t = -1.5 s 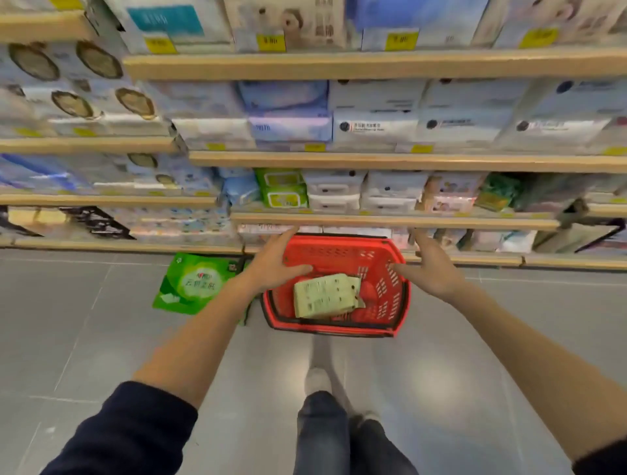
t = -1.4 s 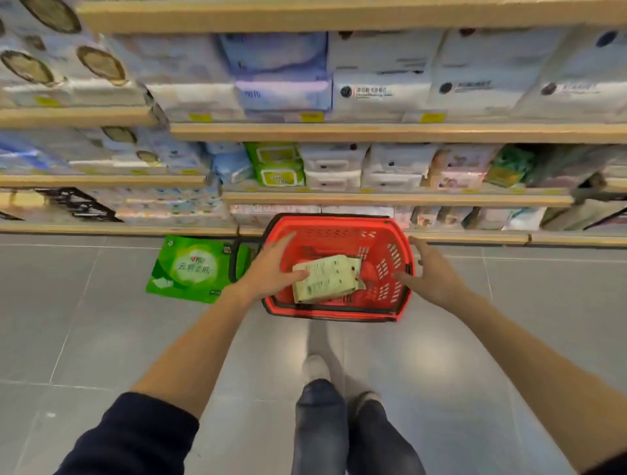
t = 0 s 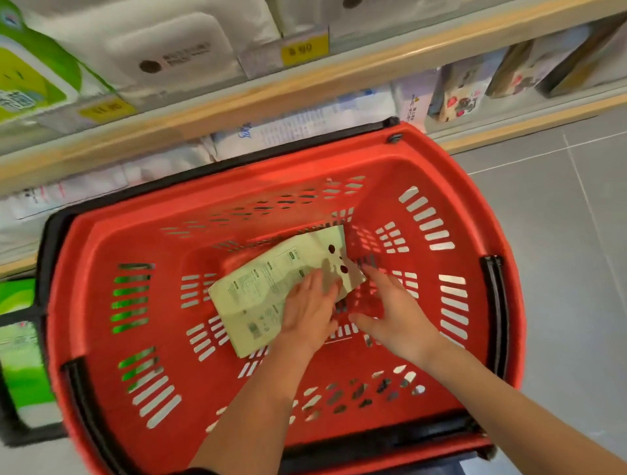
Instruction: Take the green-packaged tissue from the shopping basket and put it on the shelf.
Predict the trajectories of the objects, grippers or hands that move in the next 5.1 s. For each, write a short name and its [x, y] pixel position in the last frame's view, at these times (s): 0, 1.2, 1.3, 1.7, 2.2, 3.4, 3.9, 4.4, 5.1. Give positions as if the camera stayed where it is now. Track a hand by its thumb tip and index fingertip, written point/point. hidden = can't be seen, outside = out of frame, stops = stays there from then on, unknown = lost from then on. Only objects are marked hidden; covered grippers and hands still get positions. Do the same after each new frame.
light green avocado-print tissue pack: [279, 289] [236, 295] [219, 305] [185, 311] [110, 408] hidden hidden hidden hidden
left hand: [335, 315]/[336, 272] [215, 305]/[218, 304] [172, 320]/[181, 301] [50, 291]/[88, 275] outside unknown
right hand: [350, 312]/[357, 252] [308, 355]/[319, 274] [302, 359]/[317, 267] [258, 377]/[243, 268] outside/[182, 348] unknown

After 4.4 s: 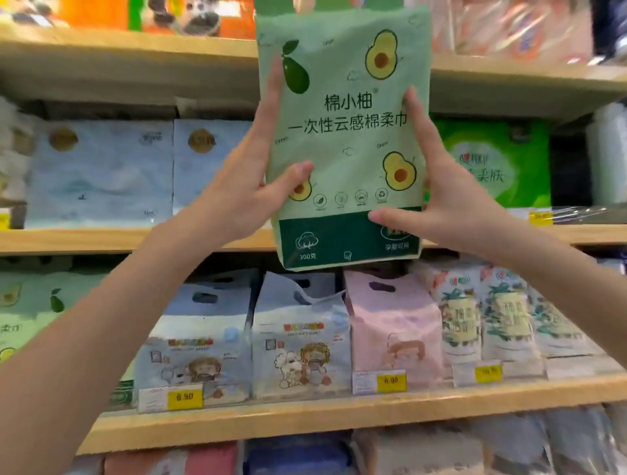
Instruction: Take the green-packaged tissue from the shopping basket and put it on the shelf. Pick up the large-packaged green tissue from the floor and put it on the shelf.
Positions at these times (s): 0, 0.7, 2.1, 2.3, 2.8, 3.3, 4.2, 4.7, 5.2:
light green avocado-print tissue pack: [347, 132] [364, 109] [355, 173] [354, 174] [355, 173] [359, 169] hidden hidden hidden
left hand: [309, 159]/[273, 62] [354, 160]/[318, 67] [342, 207]/[324, 144] [339, 208]/[322, 146] [336, 201]/[322, 146] [318, 192]/[302, 167] unknown
right hand: [367, 212]/[405, 83] [372, 169]/[401, 80] [381, 213]/[377, 153] [382, 211]/[376, 153] [376, 207]/[377, 155] [383, 201]/[383, 166] outside unknown

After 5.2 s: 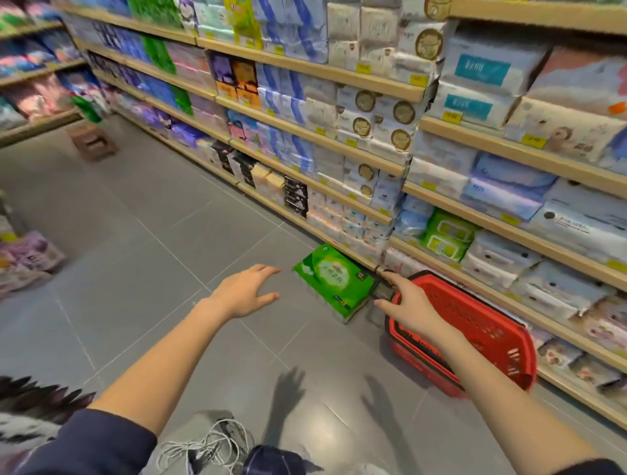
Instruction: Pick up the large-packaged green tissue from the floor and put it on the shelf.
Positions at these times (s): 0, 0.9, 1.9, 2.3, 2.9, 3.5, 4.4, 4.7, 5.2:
large bright green tissue multipack: [334, 277] [334, 277] [334, 277] [334, 277] [334, 279] [329, 273] [345, 170] [373, 120] [505, 141]
left hand: [280, 292]/[280, 265] [276, 214]/[278, 203] [289, 207]/[299, 202] [303, 252]/[312, 240] [312, 267]/[321, 252] [306, 263]/[319, 245] [308, 159]/[332, 127] [329, 114]/[360, 65] [440, 124]/[517, 29]
right hand: [375, 302]/[380, 273] [343, 240]/[352, 228] [328, 244]/[343, 241] [338, 282]/[353, 279] [339, 290]/[361, 288] [333, 291]/[355, 280] [340, 197]/[375, 170] [354, 161]/[393, 114] [422, 227]/[540, 167]

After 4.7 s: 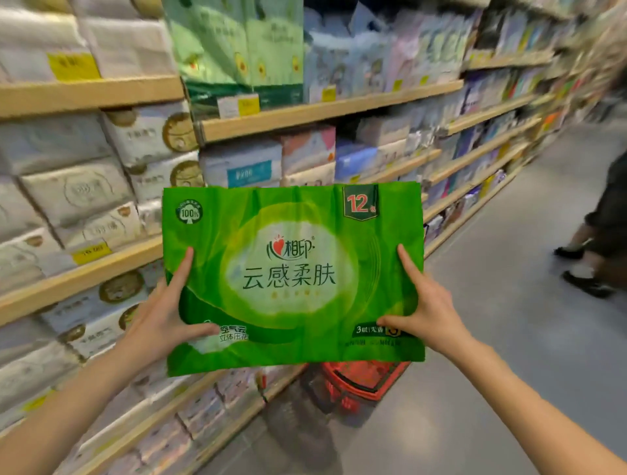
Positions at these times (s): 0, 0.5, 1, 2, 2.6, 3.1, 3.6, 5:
large bright green tissue multipack: [294, 276] [525, 191] outside [625, 90] [581, 46] [547, 19] outside outside
left hand: [222, 332]/[189, 243] [426, 219]/[428, 132] [571, 167]/[581, 96] [569, 106]/[579, 60] [542, 65]/[550, 20] [521, 45]/outside [540, 5]/outside outside
right hand: [374, 321]/[401, 242] [613, 268]/outside outside outside [605, 78]/outside [554, 54]/[579, 17] [544, 14]/outside outside

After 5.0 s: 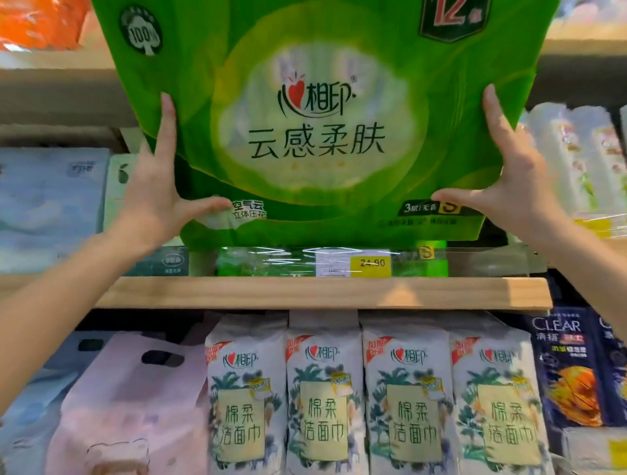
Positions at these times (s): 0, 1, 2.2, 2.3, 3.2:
large bright green tissue multipack: [325, 118] [324, 165] [334, 180] [334, 185] [330, 183]
left hand: [234, 201]/[165, 96] [231, 168]/[188, 127] [295, 130]/[276, 68] [292, 138]/[276, 85] [254, 171]/[251, 125]
right hand: [431, 196]/[486, 89] [394, 167]/[400, 86] [358, 130]/[380, 71] [356, 139]/[374, 88] [362, 172]/[374, 133]

